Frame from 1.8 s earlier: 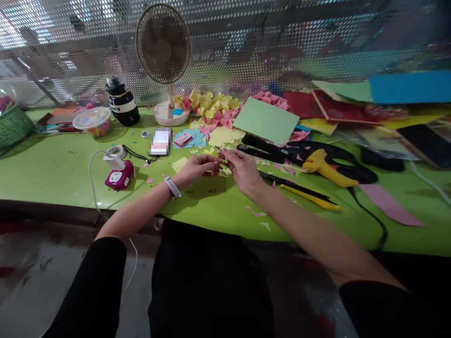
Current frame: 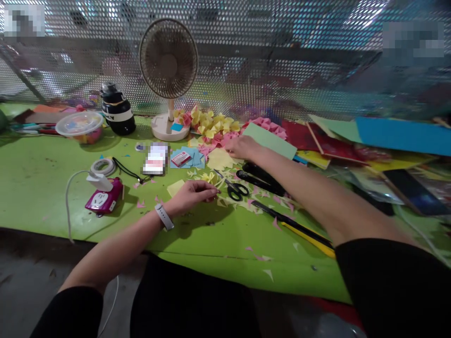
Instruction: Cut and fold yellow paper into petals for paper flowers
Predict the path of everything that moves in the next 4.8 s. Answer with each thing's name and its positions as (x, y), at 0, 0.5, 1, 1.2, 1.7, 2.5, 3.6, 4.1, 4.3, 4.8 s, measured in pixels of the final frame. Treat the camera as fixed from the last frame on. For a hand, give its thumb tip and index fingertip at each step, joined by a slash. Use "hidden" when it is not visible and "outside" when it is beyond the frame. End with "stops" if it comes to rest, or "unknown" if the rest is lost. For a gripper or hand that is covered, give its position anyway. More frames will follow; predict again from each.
small yellow paper petal: (218, 185) (217, 185) (219, 191) (221, 193) (222, 197) (221, 194) stops
thin wooden stick: hidden (238, 176) (227, 190) (226, 191) (226, 195) (229, 192) (244, 185) (233, 189) hidden hidden
right hand: (230, 153)/(229, 154) (241, 178)/(241, 174) (221, 198)/(229, 190) (224, 195)/(229, 189) (222, 199)/(225, 193) (222, 199)/(224, 198) (220, 203)/(218, 200) (218, 205)/(215, 201) stops

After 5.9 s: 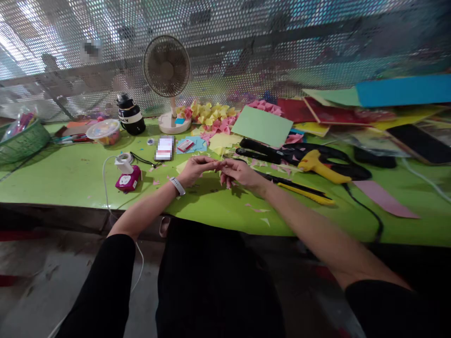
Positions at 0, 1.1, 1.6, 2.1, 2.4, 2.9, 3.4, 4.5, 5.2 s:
small yellow paper petal: (219, 163) (216, 159) (215, 155) (217, 161) (226, 164) (224, 161) (215, 158) (219, 161) (219, 161)
thin wooden stick: hidden (219, 165) (223, 156) (222, 166) (224, 163) (227, 159) stops
left hand: (217, 165)/(216, 165) (213, 156)/(211, 157) (212, 155)/(212, 160) (213, 155)/(216, 161) (226, 168)/(226, 165) (221, 164)/(222, 164) (213, 155)/(213, 157) (218, 163)/(220, 160) (218, 164)/(219, 162)
right hand: (218, 169)/(218, 172) (217, 170)/(219, 171) (226, 160)/(222, 160) (221, 167)/(222, 170) (226, 155)/(226, 158) (228, 155)/(230, 159) (224, 159)/(224, 159) (220, 166)/(218, 167) (220, 167)/(217, 167)

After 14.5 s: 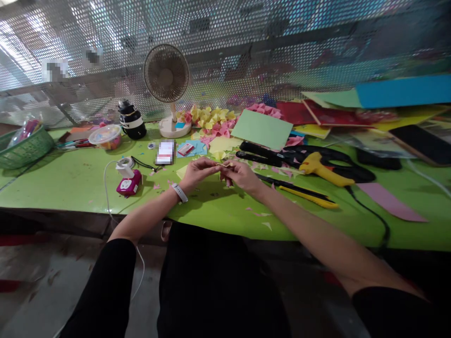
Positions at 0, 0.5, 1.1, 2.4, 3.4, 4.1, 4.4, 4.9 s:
small yellow paper petal: (221, 165) (219, 166) (219, 167) (221, 164) (220, 165) (220, 164) (219, 165) (205, 146)
left hand: (219, 169)/(216, 167) (218, 168)/(214, 169) (219, 169)/(215, 169) (218, 168)/(216, 166) (218, 169)/(214, 168) (219, 169)/(217, 166) (218, 168)/(213, 169) (203, 151)/(198, 156)

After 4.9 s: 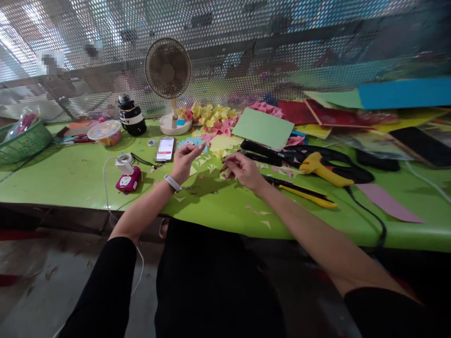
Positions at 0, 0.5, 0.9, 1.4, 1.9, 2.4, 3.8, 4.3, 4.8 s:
small yellow paper petal: (206, 144) (206, 150) (211, 155) (217, 165) (217, 167) (218, 167) (205, 148) (202, 148) (206, 153)
thin wooden stick: (225, 161) (225, 160) (226, 160) (222, 164) (222, 166) (222, 165) (222, 166) (227, 150) (222, 150)
left hand: (204, 149)/(199, 153) (205, 151)/(203, 153) (211, 157)/(209, 159) (217, 166)/(214, 168) (217, 167)/(214, 170) (218, 167)/(215, 171) (206, 148)/(205, 157) (203, 146)/(203, 156) (207, 153)/(207, 156)
right hand: (224, 162)/(224, 164) (225, 171)/(224, 173) (225, 165)/(224, 164) (221, 169)/(217, 166) (221, 170)/(215, 168) (223, 170)/(217, 168) (223, 170)/(218, 170) (230, 155)/(230, 153) (226, 152)/(222, 151)

